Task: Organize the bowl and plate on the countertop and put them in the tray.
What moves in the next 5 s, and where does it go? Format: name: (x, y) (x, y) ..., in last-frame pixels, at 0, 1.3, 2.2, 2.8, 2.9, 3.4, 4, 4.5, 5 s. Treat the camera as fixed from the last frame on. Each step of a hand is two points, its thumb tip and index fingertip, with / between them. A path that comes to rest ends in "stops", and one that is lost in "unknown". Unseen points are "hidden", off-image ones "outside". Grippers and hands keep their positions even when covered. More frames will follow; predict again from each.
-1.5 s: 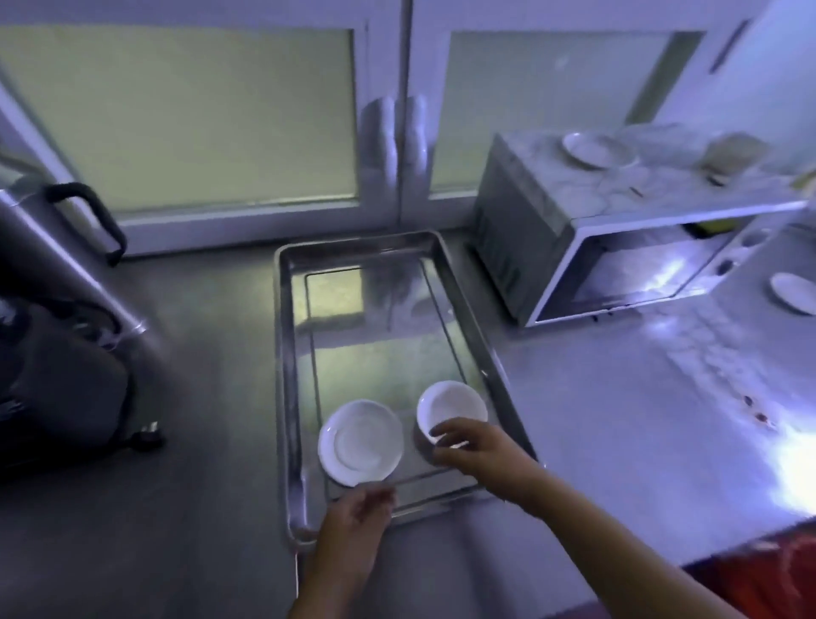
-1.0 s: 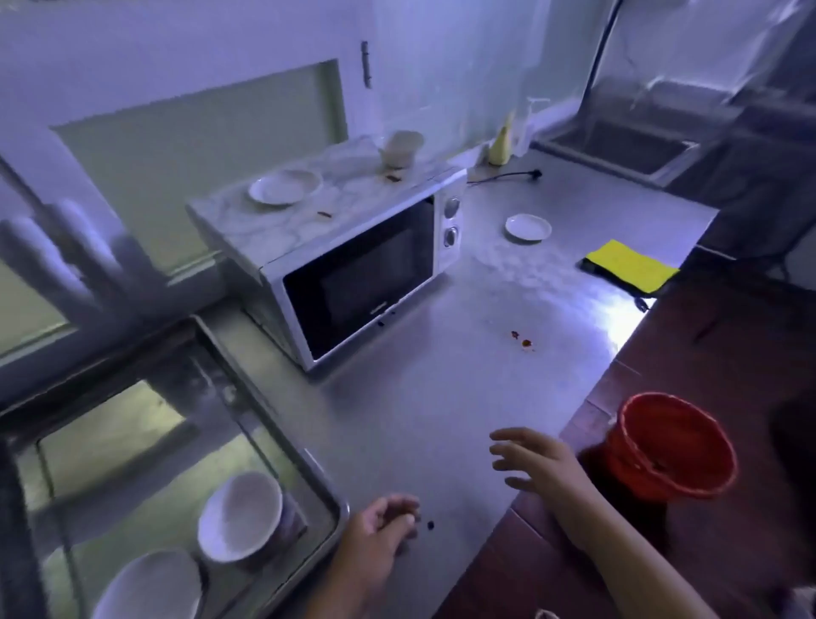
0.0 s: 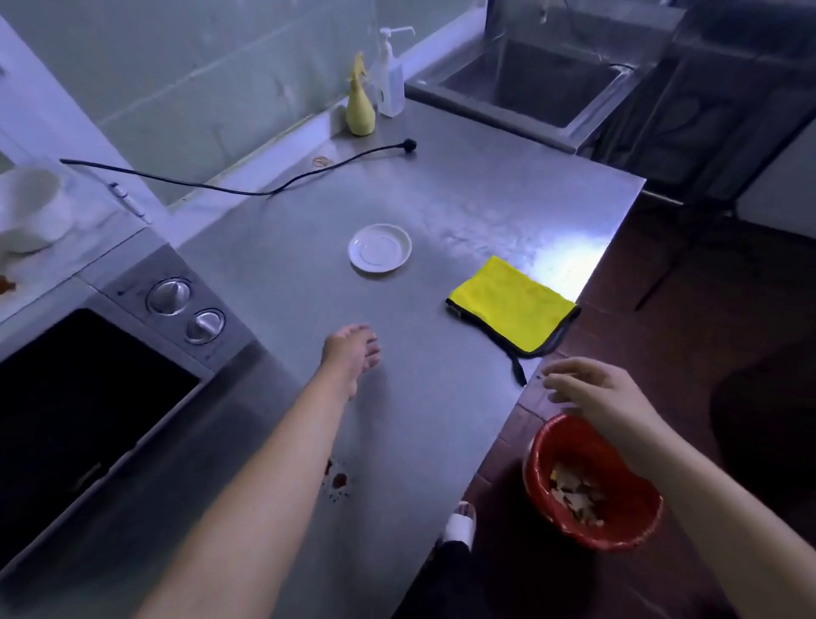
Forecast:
small white saucer: (380, 249) (427, 501) outside outside outside outside outside stops
left hand: (370, 337)/(370, 330) (421, 571)/(398, 543) outside unknown
right hand: (548, 380)/(539, 375) (500, 469)/(494, 472) outside outside outside outside outside outside outside/(27, 153)

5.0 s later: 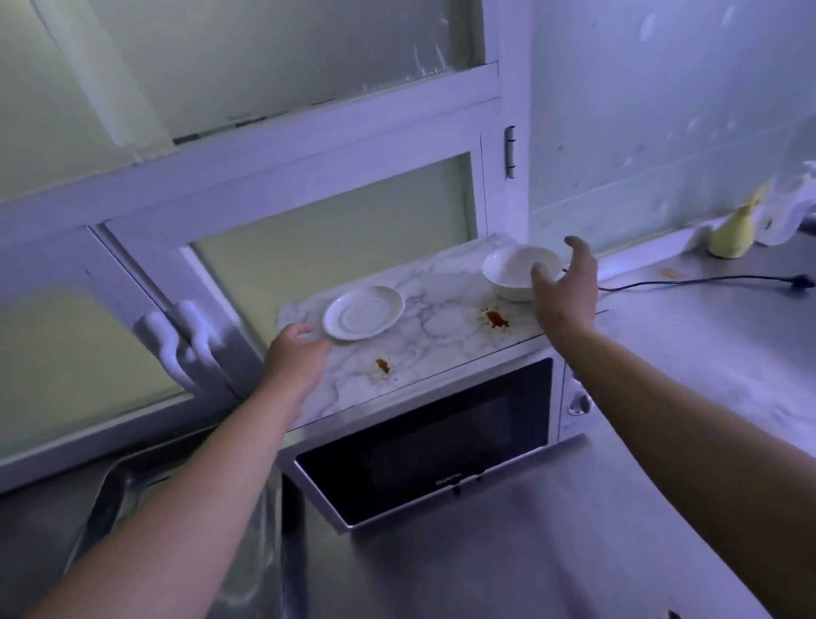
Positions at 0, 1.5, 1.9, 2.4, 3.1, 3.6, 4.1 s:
small white saucer: (363, 313) outside outside outside outside outside outside
white bowl: (520, 272) outside outside outside outside stops
left hand: (328, 338)/(315, 325) outside outside outside outside outside outside
right hand: (541, 264)/(566, 240) (233, 592)/(224, 586) outside outside outside outside outside

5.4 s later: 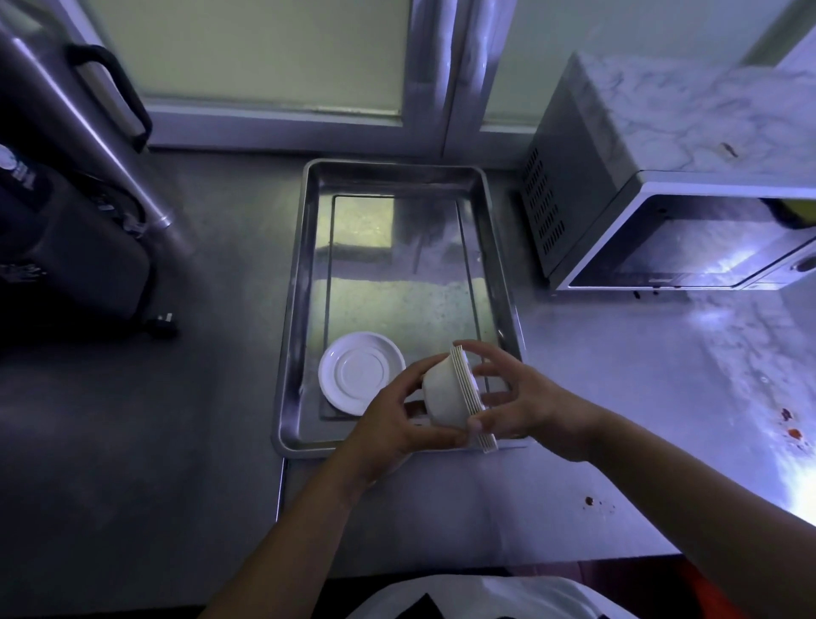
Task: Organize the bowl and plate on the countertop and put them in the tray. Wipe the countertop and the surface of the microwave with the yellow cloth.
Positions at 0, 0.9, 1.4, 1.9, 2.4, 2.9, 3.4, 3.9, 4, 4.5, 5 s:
white bowl: (472, 396) (450, 370) stops
stack of white bowls: (449, 393) (450, 375) stops
left hand: (466, 438)/(453, 357) (360, 488)/(367, 447) (451, 475)/(464, 439) (700, 599)/(724, 584) outside outside outside outside outside outside outside
right hand: (472, 429)/(453, 347) (432, 408)/(436, 334) (555, 470)/(572, 444) outside outside outside outside outside outside outside outside

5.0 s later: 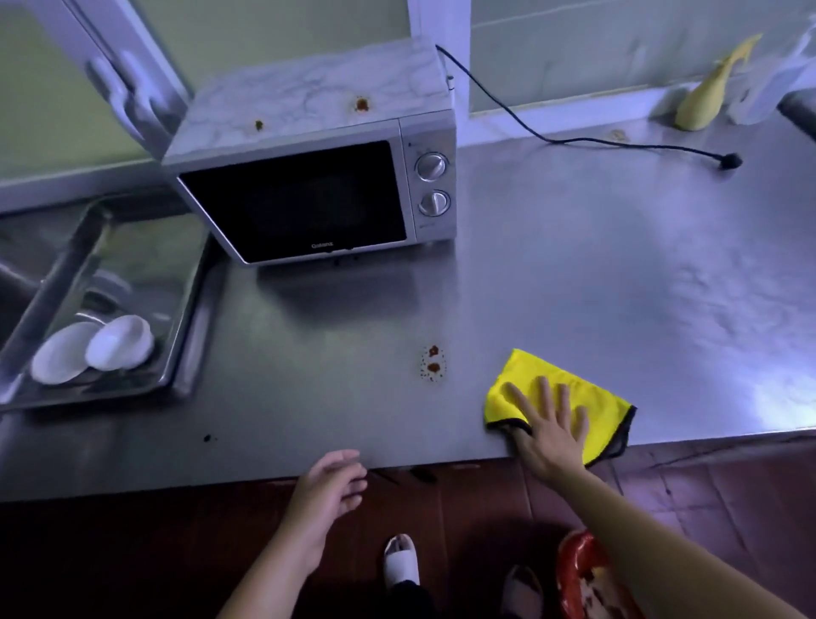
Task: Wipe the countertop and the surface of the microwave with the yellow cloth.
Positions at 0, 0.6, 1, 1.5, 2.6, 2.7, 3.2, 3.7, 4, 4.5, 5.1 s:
yellow cloth with black trim: (558, 408) (443, 340) (436, 348) (452, 410) (323, 442) (284, 438) (227, 455) (266, 486) (277, 442) (264, 421) (375, 341)
left hand: (357, 471)/(360, 461) (320, 408)/(304, 389) (316, 407)/(301, 387) (317, 406)/(300, 386) (199, 429)/(202, 406) (130, 466)/(127, 445) (58, 548)/(41, 528) (76, 503)/(47, 481) (153, 435)/(156, 422) (210, 386)/(214, 380) (262, 364)/(261, 348)
right hand: (510, 426)/(515, 385) (404, 359)/(404, 334) (398, 340)/(409, 314) (409, 412)/(417, 372) (261, 457)/(287, 415) (219, 447)/(249, 408) (179, 503)/(171, 453) (188, 513)/(237, 471) (259, 394)/(244, 405) (290, 375)/(295, 377) (366, 318)/(362, 312)

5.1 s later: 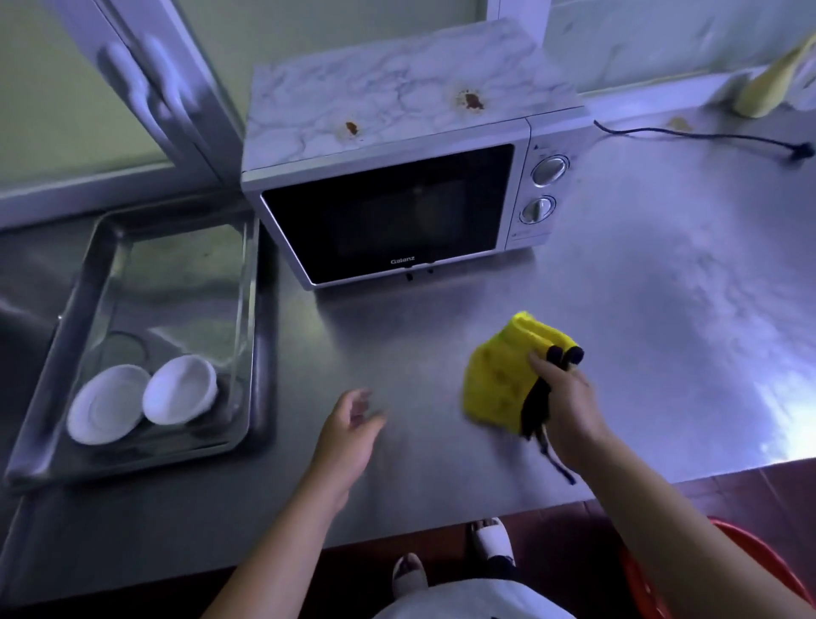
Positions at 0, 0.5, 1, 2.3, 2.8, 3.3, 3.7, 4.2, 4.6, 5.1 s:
yellow cloth with black trim: (519, 376) (530, 365) (490, 302) (424, 399) (441, 438) (421, 465) (454, 402) (503, 291) (421, 284) (352, 317)
left hand: (384, 410)/(375, 391) (337, 443)/(313, 428) (331, 437)/(305, 419) (334, 442)/(309, 420) (399, 435)/(380, 409) (429, 416)/(414, 408) (400, 373)/(401, 365) (324, 460)/(281, 438) (325, 461)/(282, 444) (329, 467)/(282, 439)
right hand: (525, 355)/(510, 346) (488, 391)/(512, 346) (442, 295)/(491, 284) (399, 445)/(406, 381) (422, 487)/(426, 424) (388, 468)/(406, 411) (475, 363)/(457, 375) (503, 257)/(488, 268) (389, 275)/(419, 262) (367, 309)/(341, 311)

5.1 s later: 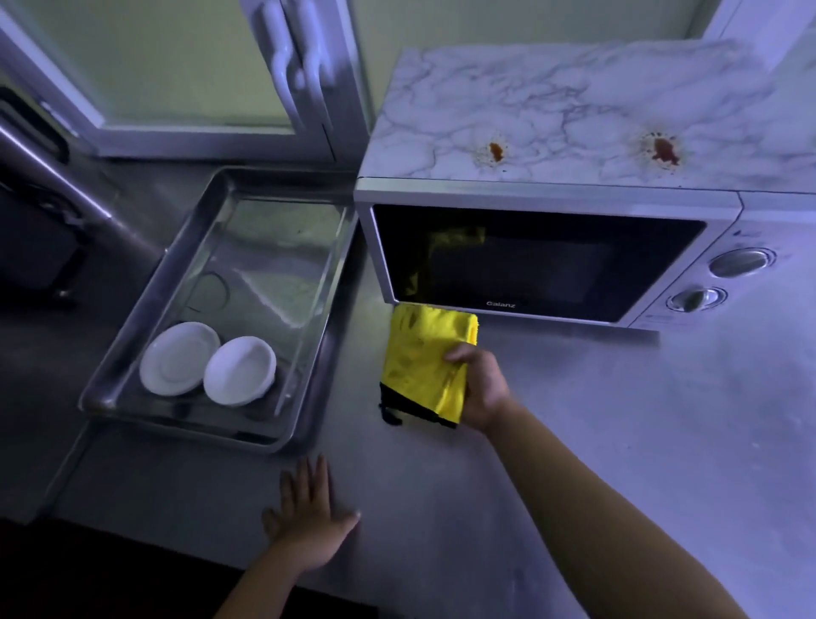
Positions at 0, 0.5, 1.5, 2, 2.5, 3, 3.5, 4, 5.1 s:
yellow cloth with black trim: (428, 362) (627, 423) (505, 339) (456, 429) (595, 452) outside outside (759, 193) (787, 315)
marble-topped microwave: (574, 204) (574, 204) (574, 204) (574, 204) (574, 204) (574, 204) (574, 204) (574, 204) (549, 263)
left hand: (356, 504)/(318, 453) (342, 519)/(317, 463) (357, 532)/(313, 470) (371, 525)/(358, 478) (459, 444)/(453, 403) (381, 231)/(370, 215) (375, 190)/(376, 174) (384, 188)/(395, 187) (352, 235)/(360, 229)
right hand: (447, 361)/(418, 351) (622, 422)/(607, 421) (449, 342)/(476, 312) (446, 409)/(426, 417) (651, 427)/(581, 416) outside outside outside outside

